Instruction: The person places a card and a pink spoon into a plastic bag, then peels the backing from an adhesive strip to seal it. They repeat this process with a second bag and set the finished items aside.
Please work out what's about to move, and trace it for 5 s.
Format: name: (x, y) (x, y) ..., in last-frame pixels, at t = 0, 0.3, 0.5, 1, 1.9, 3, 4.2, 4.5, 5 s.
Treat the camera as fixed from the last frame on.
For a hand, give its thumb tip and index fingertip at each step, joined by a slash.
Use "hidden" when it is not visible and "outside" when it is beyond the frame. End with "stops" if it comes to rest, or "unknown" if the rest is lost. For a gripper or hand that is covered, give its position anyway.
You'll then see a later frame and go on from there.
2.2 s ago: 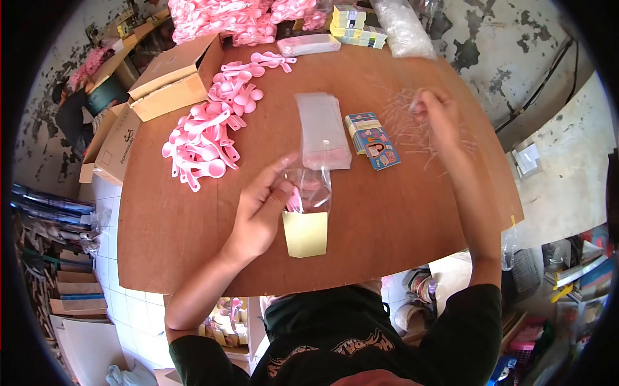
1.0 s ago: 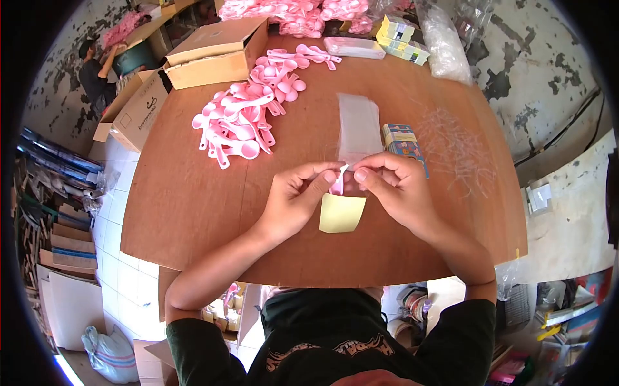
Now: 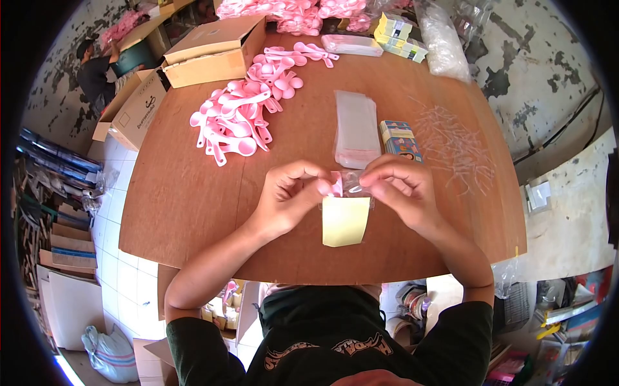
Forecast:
clear bag packed with card and pink spoon: (345, 207) (306, 266) (238, 327) hidden hidden hidden hidden hidden hidden
clear plastic bag: hidden hidden hidden (356, 127) (317, 157) (293, 147) (289, 145) (291, 142) (300, 156)
blue picture card with yellow back: (402, 146) (402, 146) (402, 146) (402, 146) (402, 152) (342, 163) (330, 166) (323, 172) (315, 167)
left hand: (325, 185)/(331, 182) (298, 265)/(307, 247) (248, 325)/(256, 321) (306, 307)/(318, 296) (329, 165)/(337, 154) (300, 142)/(303, 132) (295, 140)/(299, 130) (298, 141)/(303, 129) (315, 150)/(320, 140)
right hand: (370, 188)/(366, 186) (377, 184)/(376, 172) (386, 173)/(384, 156) (359, 171)/(367, 143) (415, 175)/(410, 156) (363, 218)/(359, 169) (346, 237)/(344, 179) (342, 240)/(337, 186) (340, 230)/(329, 180)

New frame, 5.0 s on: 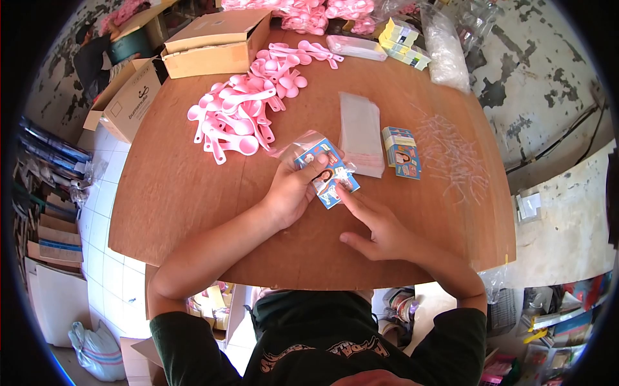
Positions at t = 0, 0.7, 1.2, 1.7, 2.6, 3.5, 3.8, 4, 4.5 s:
clear plastic bag: (309, 159) (322, 168) (321, 164) (319, 164) (319, 171) (322, 177) (311, 183) (312, 189) (313, 190)
blue picture card with yellow back: (327, 173) (323, 167) (317, 160) (323, 166) (317, 167) (314, 169) (305, 168) stops
left hand: (327, 155)/(330, 145) (326, 158)/(333, 158) (337, 175)/(344, 170) (312, 151)/(330, 149) (319, 160)/(333, 151) (325, 166)/(336, 154) (312, 160)/(321, 145) stops
right hand: (346, 236)/(340, 187) (357, 197)/(355, 180) (344, 184)/(343, 178) (346, 181)/(340, 176) (337, 194)/(327, 190) (332, 194)/(329, 192) (327, 215)/(328, 210) (330, 133)/(331, 126) (293, 80)/(286, 73)

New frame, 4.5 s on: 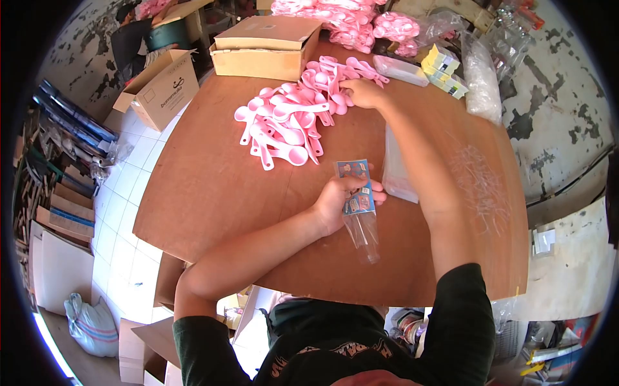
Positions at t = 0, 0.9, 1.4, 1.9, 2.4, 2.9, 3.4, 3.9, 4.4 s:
clear plastic bag: (359, 208) (353, 195) (347, 188) (356, 196) (409, 201) (413, 203) (395, 255) (387, 265) (386, 238)
blue picture card with yellow back: (355, 187) (345, 175) (338, 168) (344, 176) (356, 204) (370, 238) (384, 277) (372, 282) (379, 258)
pink plastic spoon: (343, 93) (369, 151) (408, 166) (382, 234) (423, 207) (405, 216) (396, 244) (392, 251) (380, 222)
left hand: (365, 176)/(371, 168) (350, 160)/(357, 152) (335, 148)/(347, 151) (336, 154)/(351, 158) (339, 151)/(353, 155) (408, 230)/(402, 167) (401, 219)/(408, 217) (396, 234)/(402, 231) (387, 203)/(398, 192)
right hand: (343, 97)/(336, 89) (383, 150)/(380, 138) (426, 173)/(423, 167) (408, 251)/(404, 251) (447, 229)/(452, 213) (434, 197)/(429, 189) (421, 213)/(424, 203) (416, 217)/(420, 216) (493, 149)/(492, 154)

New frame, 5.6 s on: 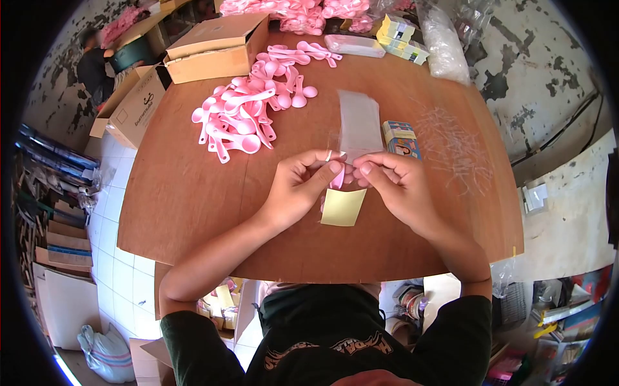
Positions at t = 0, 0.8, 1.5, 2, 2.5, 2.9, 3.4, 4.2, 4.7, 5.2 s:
clear plastic bag: (343, 193) (351, 202) (315, 266) (217, 304) hidden hidden hidden hidden hidden hidden
blue picture card with yellow back: (342, 207) (350, 216) (305, 283) (212, 313) hidden hidden hidden hidden hidden hidden
pink plastic spoon: (337, 179) (341, 180) (303, 241) hidden hidden hidden hidden hidden hidden hidden
left hand: (336, 164)/(344, 158) (329, 170)/(342, 168) (298, 257)/(306, 229) (218, 303)/(218, 289) (241, 290)/(239, 281) (245, 290)/(243, 278) (243, 287)/(241, 279) (254, 307)/(257, 307) (246, 317)/(263, 311) (267, 313)/(282, 300)
right hand: (363, 167)/(356, 164) (379, 175)/(368, 174) (403, 209)/(400, 178) (442, 173)/(441, 164) (457, 170)/(457, 164) (455, 169)/(455, 163) (454, 169)/(453, 162) (458, 167)/(458, 161) (466, 170)/(465, 163) (461, 171)/(462, 164)

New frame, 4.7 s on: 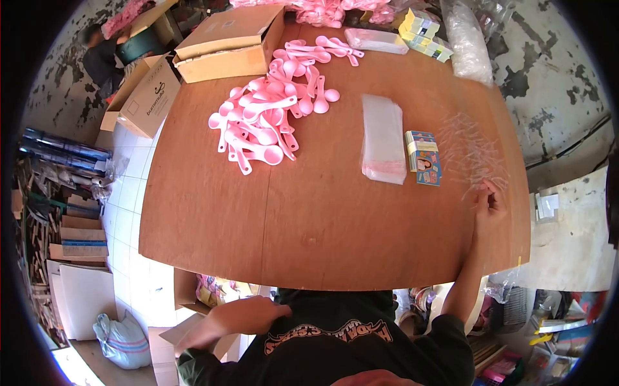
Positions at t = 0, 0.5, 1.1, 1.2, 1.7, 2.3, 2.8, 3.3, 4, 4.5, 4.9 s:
clear plastic bag: hidden hidden hidden hidden (385, 143) (385, 143) (385, 143) (383, 143) (365, 149) (344, 158) (341, 159)
left hand: (271, 321)/(286, 314) (292, 321)/(306, 310) (319, 311)/(332, 301) (328, 297)/(343, 288) (338, 195)/(343, 185) (327, 196)/(336, 188) (326, 196)/(335, 189) (327, 197)/(335, 190) (370, 158)/(372, 162) (357, 167)/(363, 165) (361, 177)/(362, 161)
right hand: (483, 188)/(484, 180) (479, 188)/(480, 181) (481, 189)/(482, 183) (472, 189)/(473, 182) (412, 153)/(407, 141) (411, 161)/(403, 149) (408, 167)/(401, 158) (393, 163)/(392, 156) (382, 181)/(383, 183) (438, 178)/(439, 170) (440, 174)/(449, 177)

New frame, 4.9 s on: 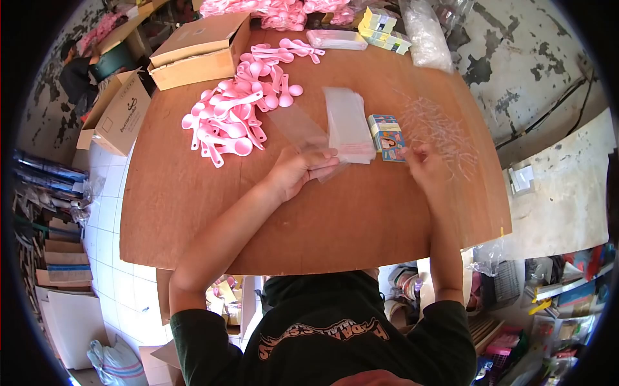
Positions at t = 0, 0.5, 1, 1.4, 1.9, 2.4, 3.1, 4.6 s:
clear plastic bag: (307, 142) (313, 149) (307, 144) (306, 142) (308, 144) (318, 149) (326, 151) (284, 213)
blue picture card with yellow back: (391, 143) (395, 148) (370, 169) (357, 170) (342, 174) (335, 167) (329, 153) (285, 209)
left hand: (326, 155)/(327, 143) (328, 157)/(323, 140) (324, 149)/(317, 135) (322, 147)/(314, 132) (330, 154)/(326, 137) (330, 147)/(335, 143) (332, 151)/(339, 148) (300, 218)/(302, 189)
right hand: (405, 150)/(414, 153) (414, 161)/(412, 150) (387, 175)/(384, 174) (373, 176)/(370, 176) (360, 179)/(357, 178) (354, 170)/(351, 168) (355, 167)/(354, 159) (318, 229)/(318, 217)

